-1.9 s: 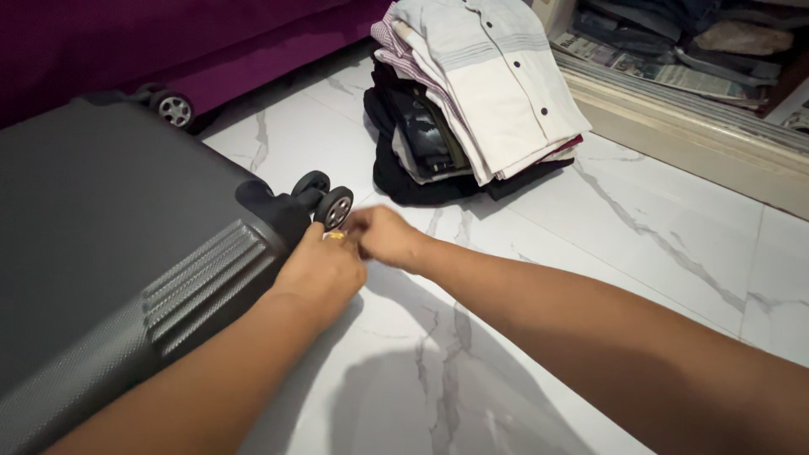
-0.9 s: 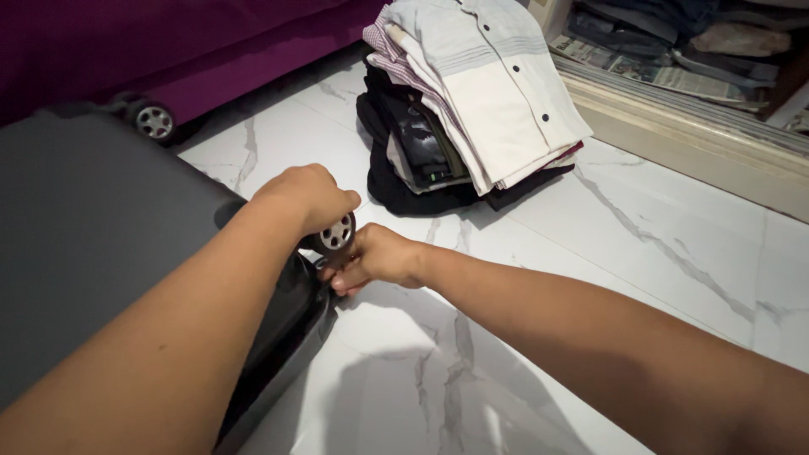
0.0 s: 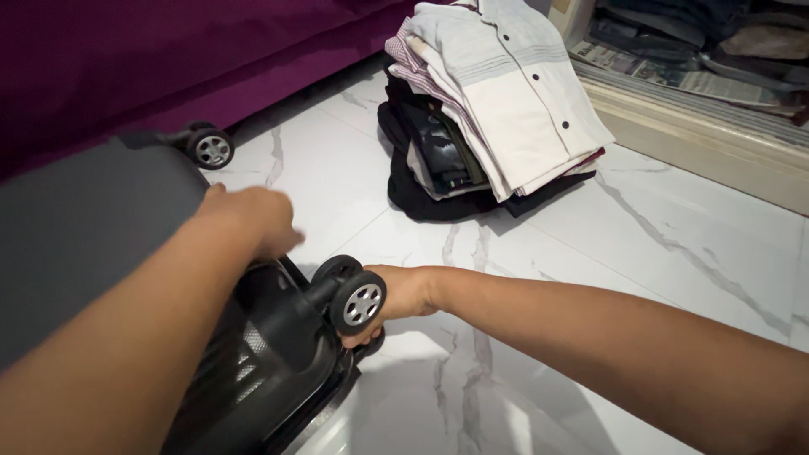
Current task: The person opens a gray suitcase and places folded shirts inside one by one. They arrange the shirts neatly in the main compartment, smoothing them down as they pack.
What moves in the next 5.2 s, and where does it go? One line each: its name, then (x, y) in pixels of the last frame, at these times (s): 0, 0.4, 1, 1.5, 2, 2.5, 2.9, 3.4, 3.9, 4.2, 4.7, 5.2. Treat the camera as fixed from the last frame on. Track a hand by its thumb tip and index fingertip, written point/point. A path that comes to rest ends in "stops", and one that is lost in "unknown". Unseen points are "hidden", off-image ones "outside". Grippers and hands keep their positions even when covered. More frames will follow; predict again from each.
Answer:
gray hard-shell suitcase: (95, 278) (85, 277) (85, 285) (114, 278) (116, 277) (111, 290) (107, 280) (83, 262) (71, 232) (192, 280) (212, 295) (223, 297)
left hand: (302, 233)/(279, 228) (289, 266)/(271, 260) (295, 289)/(279, 273) (286, 313)/(277, 296) (308, 321)/(309, 307) (345, 325)/(343, 320) (295, 268)/(295, 252) (285, 251)/(270, 233) (212, 163)/(198, 133) (204, 165)/(186, 122) (246, 177)/(232, 135) (289, 196)/(292, 167)
right hand: (348, 346)/(343, 334) (338, 337)/(340, 341) (367, 394)/(367, 387) (340, 365)/(349, 376) (365, 230)/(362, 233) (364, 329)/(345, 319) (346, 355)/(334, 354) (287, 282)/(284, 272) (293, 281)/(289, 271) (294, 279)/(291, 267) (288, 231)/(288, 222) (296, 184)/(285, 184)

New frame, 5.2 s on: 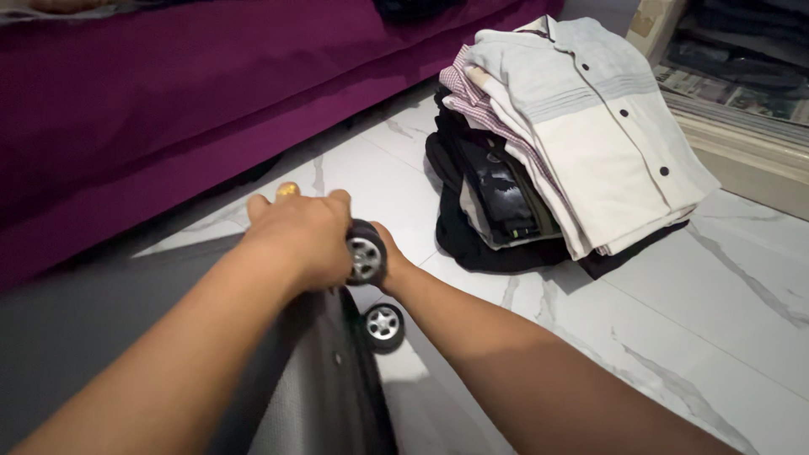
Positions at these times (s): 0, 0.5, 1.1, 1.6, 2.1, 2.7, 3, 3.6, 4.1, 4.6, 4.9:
gray hard-shell suitcase: (253, 379) (223, 361) outside outside outside outside outside outside hidden outside outside
left hand: (333, 267)/(337, 229) (341, 215)/(311, 238) (153, 311)/(159, 253) outside outside outside outside outside unknown
right hand: (339, 235)/(327, 236) (325, 226)/(305, 243) (188, 344)/(203, 271) outside outside outside outside outside unknown

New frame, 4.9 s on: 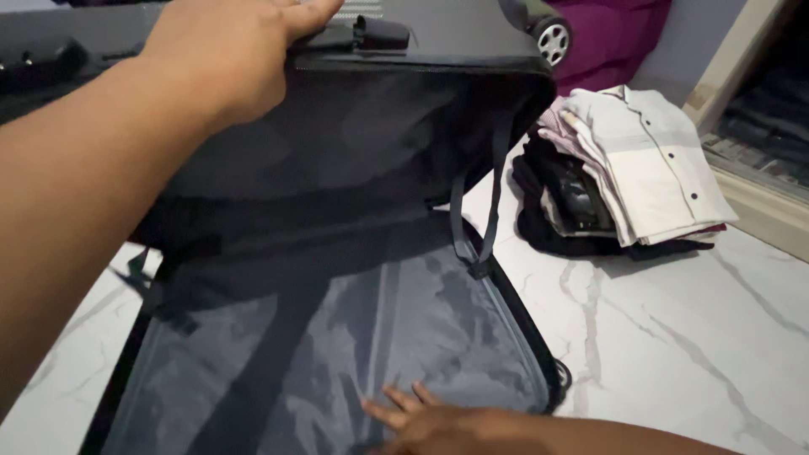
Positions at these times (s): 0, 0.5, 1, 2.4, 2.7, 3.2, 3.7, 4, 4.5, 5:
gray hard-shell suitcase: (303, 227) (312, 271) (309, 282) (312, 293) (316, 292) (321, 262) (321, 267) (322, 270) (334, 302) (342, 301)
left hand: (264, 53)/(336, 4) (244, 26)/outside (257, 29)/outside unknown
right hand: outside/(379, 454) (382, 428)/(350, 383) (377, 283)/(362, 230) (371, 285)/(366, 263) (370, 291)/(361, 268) (381, 294)/(378, 286) (387, 294)/(379, 288) (386, 292)/(383, 291) (371, 317)/(382, 288) (364, 322)/(376, 286)

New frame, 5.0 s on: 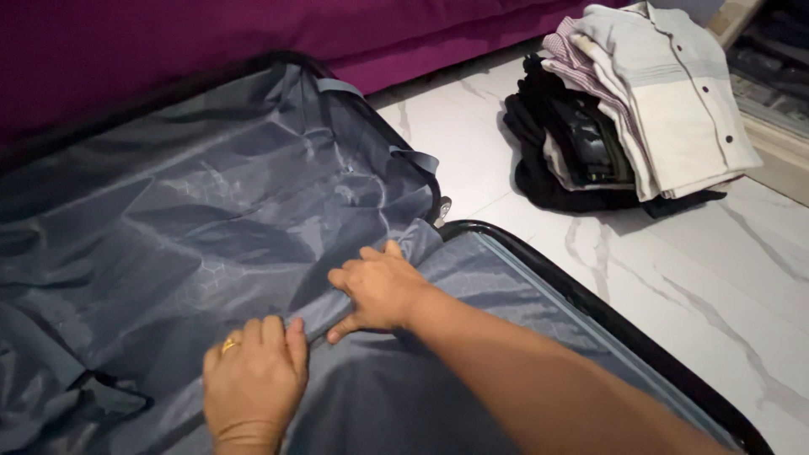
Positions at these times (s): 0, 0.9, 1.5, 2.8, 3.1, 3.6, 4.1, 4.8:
gray hard-shell suitcase: (297, 329) (264, 329) (291, 330) (278, 356) (254, 374) (284, 372) stops
left hand: (294, 323)/(274, 343) (361, 451)/(328, 392) outside unknown
right hand: (331, 345)/(345, 293) (373, 429)/(358, 351) outside outside outside outside outside outside

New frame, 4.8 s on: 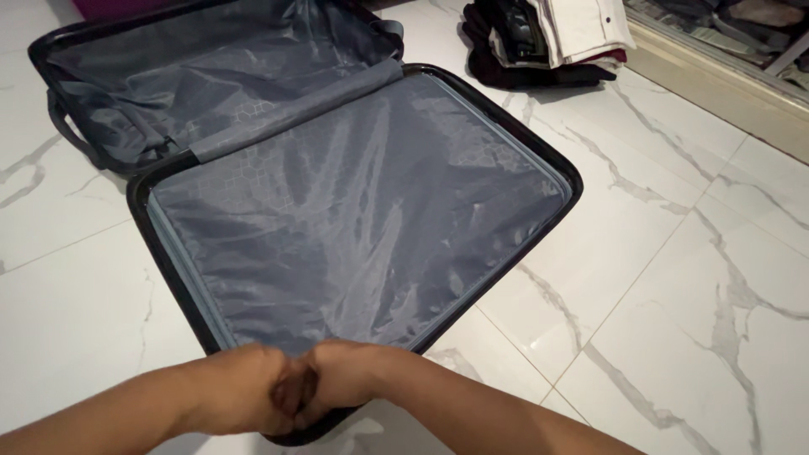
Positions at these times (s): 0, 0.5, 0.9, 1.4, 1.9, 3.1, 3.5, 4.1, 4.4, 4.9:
left hand: (279, 424)/(283, 409) (275, 409)/(287, 410) (315, 395)/(319, 390) (478, 302)/(486, 294) (547, 234)/(545, 230) (549, 217)/(549, 211) (560, 200)/(557, 194) (542, 176)/(538, 173) (502, 142)/(498, 140) (461, 116)/(453, 117)
right hand: (302, 432)/(293, 412) (402, 333)/(393, 328) (494, 267)/(490, 263) (540, 224)/(534, 223) (542, 214)/(535, 208) (536, 168)/(532, 171) (557, 157)/(549, 152) (561, 171)/(552, 161) (553, 173)/(539, 156) (488, 151)/(478, 129)

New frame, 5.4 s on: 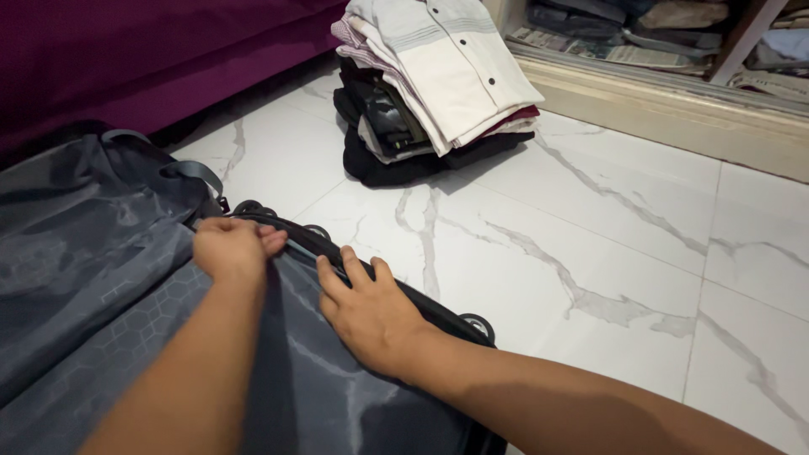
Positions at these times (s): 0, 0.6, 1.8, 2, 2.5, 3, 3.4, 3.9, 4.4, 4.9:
left hand: (250, 225)/(242, 222) (295, 396)/(282, 355) outside outside outside outside outside outside outside outside
right hand: (347, 325)/(330, 291) (303, 407)/(291, 353) outside outside outside outside outside outside outside/(292, 430) outside/(174, 401)

